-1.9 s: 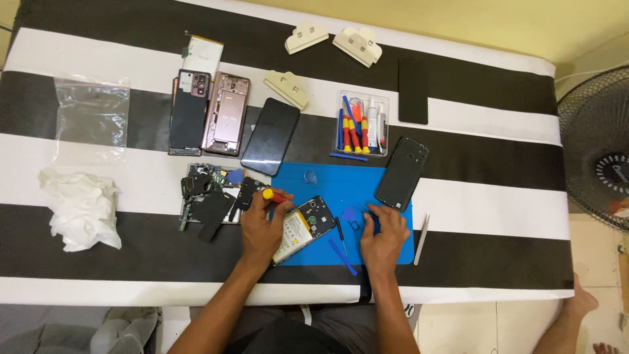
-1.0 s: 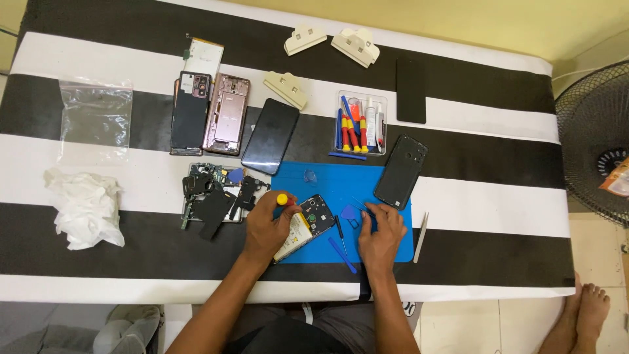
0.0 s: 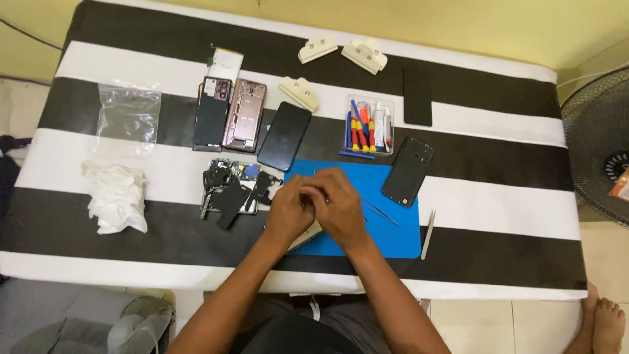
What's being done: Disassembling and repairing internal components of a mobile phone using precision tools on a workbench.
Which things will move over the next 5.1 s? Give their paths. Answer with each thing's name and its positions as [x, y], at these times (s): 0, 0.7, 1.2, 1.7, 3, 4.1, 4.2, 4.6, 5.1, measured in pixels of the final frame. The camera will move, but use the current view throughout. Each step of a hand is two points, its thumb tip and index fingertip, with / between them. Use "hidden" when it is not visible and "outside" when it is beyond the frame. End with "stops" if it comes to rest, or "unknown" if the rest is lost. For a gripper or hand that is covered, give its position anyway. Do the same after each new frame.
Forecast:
red and yellow precision screwdriver: [309, 189] [311, 194] [314, 191] [316, 192] [321, 191] [315, 190] [310, 190] [308, 189] [298, 180]
left hand: [312, 192]/[311, 198] [315, 202]/[312, 197] [314, 196]/[316, 193] [318, 202]/[312, 189] [311, 189]/[323, 187] [313, 194]/[324, 186] [312, 194]/[317, 187] [314, 195]/[316, 189] [308, 190]/[309, 184]
right hand: [301, 183]/[302, 186] [311, 187]/[314, 199] [313, 183]/[318, 199] [318, 182]/[324, 201] [328, 182]/[332, 201] [318, 185]/[318, 200] [312, 187]/[313, 199] [310, 188]/[309, 191] [369, 215]/[371, 207]

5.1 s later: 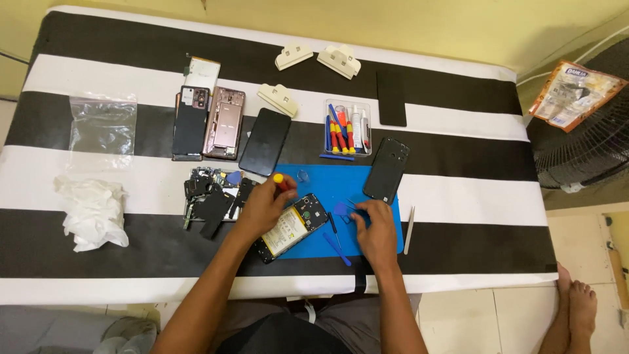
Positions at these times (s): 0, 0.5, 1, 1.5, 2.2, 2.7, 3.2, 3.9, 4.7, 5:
red and yellow precision screwdriver: [283, 184] [279, 191] [271, 186] [267, 191] [261, 192] stops
fine-tipped metal tweezers: [358, 207] [363, 204] [315, 204] [314, 202] [311, 205] [309, 203] hidden hidden hidden hidden
left hand: [293, 193]/[294, 187] [291, 197]/[285, 193] [284, 190]/[278, 192] [281, 193]/[275, 193] [275, 192]/[270, 192] stops
right hand: [354, 214]/[355, 207] [369, 211]/[367, 207] [312, 205]/[312, 205] [310, 194]/[309, 201] [318, 199]/[308, 207] [312, 193]/[309, 204] [309, 190]/[306, 195] stops

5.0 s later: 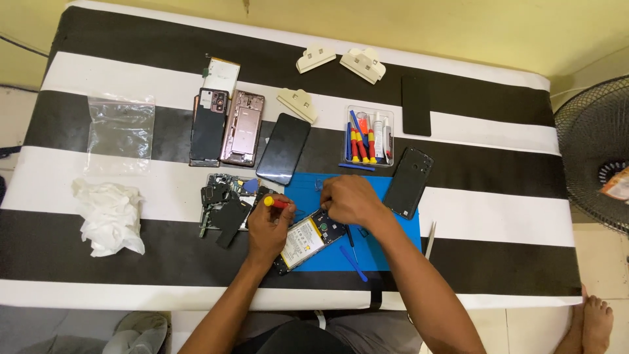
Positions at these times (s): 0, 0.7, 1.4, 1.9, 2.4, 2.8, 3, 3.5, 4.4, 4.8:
red and yellow precision screwdriver: [278, 204] [278, 203] [279, 204] [278, 203] [277, 204] [286, 200] [288, 201] [289, 201] [299, 208] [300, 204]
fine-tipped metal tweezers: hidden [331, 214] [326, 216] [325, 217] [326, 217] [361, 219] stops
left hand: [291, 203]/[286, 203] [291, 203]/[287, 203] [292, 203]/[287, 202] [292, 203]/[287, 203] [291, 205]/[286, 201] [298, 205]/[293, 201] [300, 207]/[293, 204] [301, 206]/[294, 203] [304, 211]/[313, 202] [317, 213]/[309, 204]
right hand: [324, 201]/[325, 205] [331, 211]/[330, 213] [331, 210]/[324, 216] [330, 210]/[325, 217] [329, 214]/[324, 215] [362, 222]/[361, 217] stops

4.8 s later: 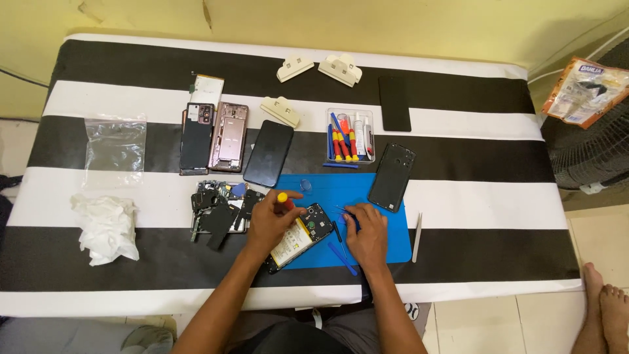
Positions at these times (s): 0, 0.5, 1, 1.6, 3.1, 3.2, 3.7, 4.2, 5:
fine-tipped metal tweezers: [347, 212] [348, 213] [319, 213] [311, 213] [346, 236] [345, 236] [347, 234] [347, 227] [339, 246]
left hand: [304, 210]/[295, 202] [295, 203]/[301, 194] [304, 205]/[297, 203] [295, 203]/[291, 203] [290, 201]/[294, 196] stops
right hand: [346, 214]/[344, 210] [346, 215]/[345, 210] [319, 216]/[312, 215] [320, 211]/[309, 215] [346, 236]/[343, 235] [346, 234]/[342, 233] [346, 232]/[343, 231] [346, 226]/[340, 226] [335, 245]/[331, 243]

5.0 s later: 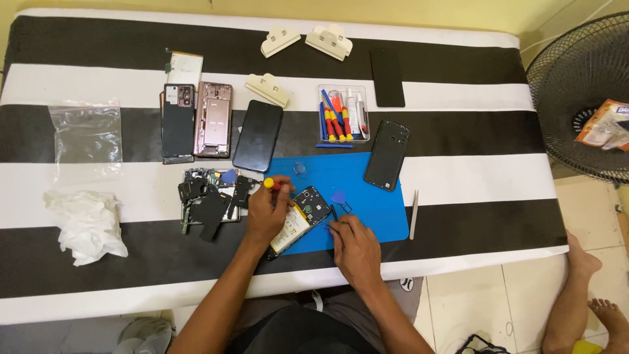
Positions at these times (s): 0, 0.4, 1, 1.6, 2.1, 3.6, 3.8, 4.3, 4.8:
red and yellow precision screwdriver: [277, 187] [283, 195] [293, 197] [304, 206] [308, 209] [312, 201] [313, 201] [313, 206] [310, 213]
fine-tipped metal tweezers: [337, 229] [335, 222] [361, 216] [361, 216] [344, 217] [312, 205] [313, 205] [315, 221] [315, 224]
left hand: [285, 185]/[288, 182] [293, 197]/[299, 188] [303, 202]/[305, 205] [316, 212]/[310, 210] [323, 218]/[310, 217] [317, 210]/[318, 212] [320, 211]/[318, 213] [317, 214]/[326, 200] [322, 215]/[319, 214]
right hand: [333, 229]/[330, 227] [337, 225]/[337, 221] [364, 221]/[365, 217] [364, 222]/[365, 217] [326, 210]/[327, 190] [322, 204]/[309, 191] [322, 204]/[312, 194] [330, 204]/[317, 211] [324, 211]/[315, 213]

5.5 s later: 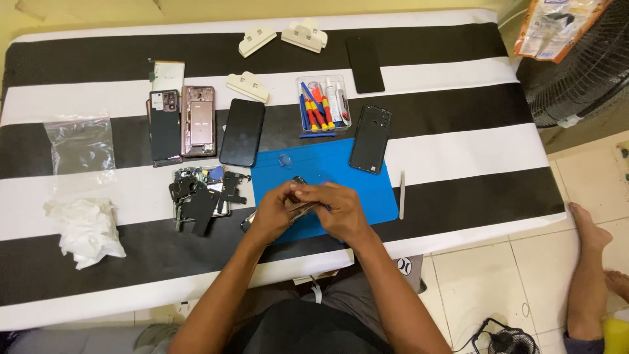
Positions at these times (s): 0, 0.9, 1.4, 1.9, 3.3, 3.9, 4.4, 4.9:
red and yellow precision screwdriver: [294, 198] [296, 195] [295, 197] [295, 197] [295, 195] hidden hidden [268, 187]
fine-tipped metal tweezers: [302, 207] [305, 209] [301, 206] [304, 204] [305, 199] [297, 205] [294, 199] [326, 203]
left hand: [312, 202]/[308, 197] [303, 192]/[311, 181] [307, 201]/[308, 203] [312, 205]/[310, 197] [314, 205]/[304, 198] [305, 200]/[305, 201] [304, 202]/[302, 191] [282, 193]/[278, 185]
right hand: [312, 196]/[295, 193] [314, 194]/[303, 193] [310, 194]/[295, 193] [313, 195]/[299, 191] [308, 193]/[295, 188] [307, 197]/[291, 192] [307, 195]/[283, 184] [329, 208]/[323, 203]

